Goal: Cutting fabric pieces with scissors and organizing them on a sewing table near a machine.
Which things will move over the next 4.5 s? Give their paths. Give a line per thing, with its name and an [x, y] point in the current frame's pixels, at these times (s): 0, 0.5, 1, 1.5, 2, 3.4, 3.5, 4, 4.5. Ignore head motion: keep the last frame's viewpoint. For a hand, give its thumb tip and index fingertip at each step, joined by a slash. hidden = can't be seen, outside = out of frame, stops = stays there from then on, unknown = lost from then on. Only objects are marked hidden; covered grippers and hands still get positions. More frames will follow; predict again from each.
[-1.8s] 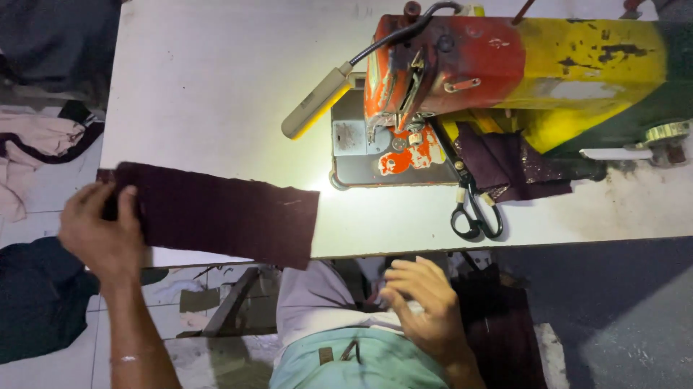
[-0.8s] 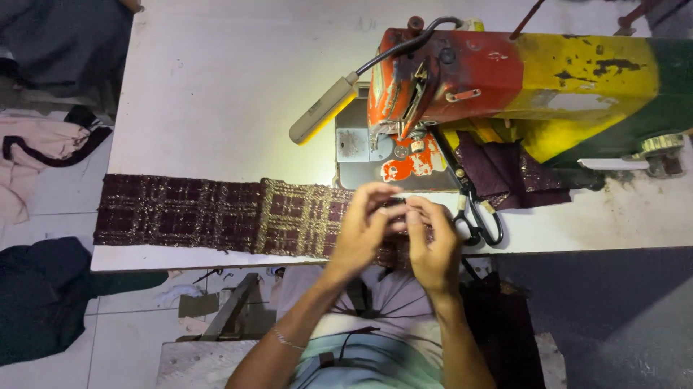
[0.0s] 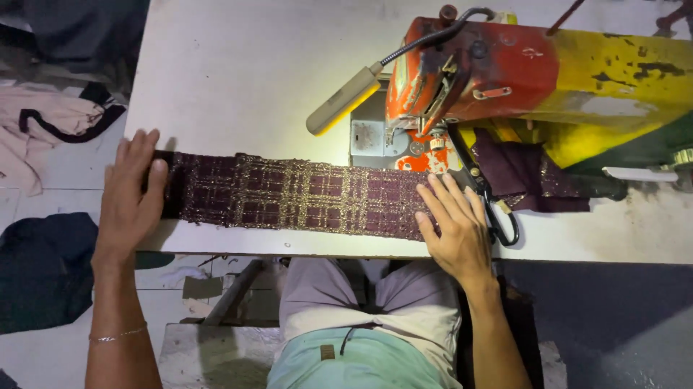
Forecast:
long maroon and gold plaid fabric strip: [303, 198] [296, 194] [188, 186] stops
shorter maroon fabric piece: [524, 173] [524, 173] [534, 164] [500, 182] [402, 197] [329, 198] [327, 201] [321, 202] [311, 202]
left hand: [160, 161]/[156, 131] [242, 182]/[227, 139] [416, 260]/[422, 229] [377, 202]/[398, 182] [369, 188]/[357, 154] [235, 167]/[242, 172] [226, 172]/[233, 177] [254, 175]/[229, 147] [253, 172]/[224, 131]
right hand: [420, 214]/[418, 187] [400, 225]/[414, 186] [541, 175]/[547, 175] [472, 211]/[470, 201] [439, 195]/[453, 190] [396, 224]/[425, 189] [397, 225]/[425, 195] [399, 228]/[426, 195] [396, 227]/[420, 197]

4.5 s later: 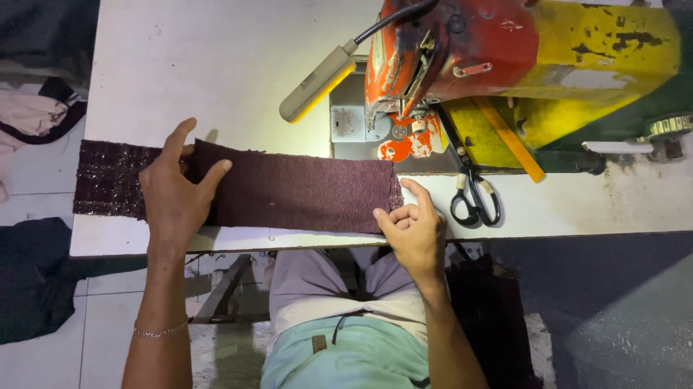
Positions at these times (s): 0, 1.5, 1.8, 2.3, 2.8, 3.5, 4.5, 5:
long maroon and gold plaid fabric strip: [130, 182] [130, 182] [186, 182] [171, 166] [169, 164] [174, 165] [181, 158] [177, 159]
shorter maroon fabric piece: [290, 191] [299, 190] [292, 190] [285, 172] [286, 170] [286, 168] [284, 157] [284, 155]
black tailor scissors: [468, 175] [468, 175] [468, 175] [468, 175] [468, 175] [468, 175] [458, 181] [472, 160]
left hand: [227, 164]/[193, 121] [252, 170]/[242, 147] [365, 221]/[374, 180] [360, 202]/[370, 161] [361, 202]/[370, 159] [362, 198]/[369, 157] [361, 187]/[369, 141] [363, 186]/[364, 136]
right hand: [380, 212]/[403, 180] [387, 212]/[398, 192] [476, 200]/[489, 189] [498, 166]/[517, 156] [376, 135]/[378, 136] [428, 117]/[427, 116] [425, 115]/[433, 120] [545, 157]/[594, 139]

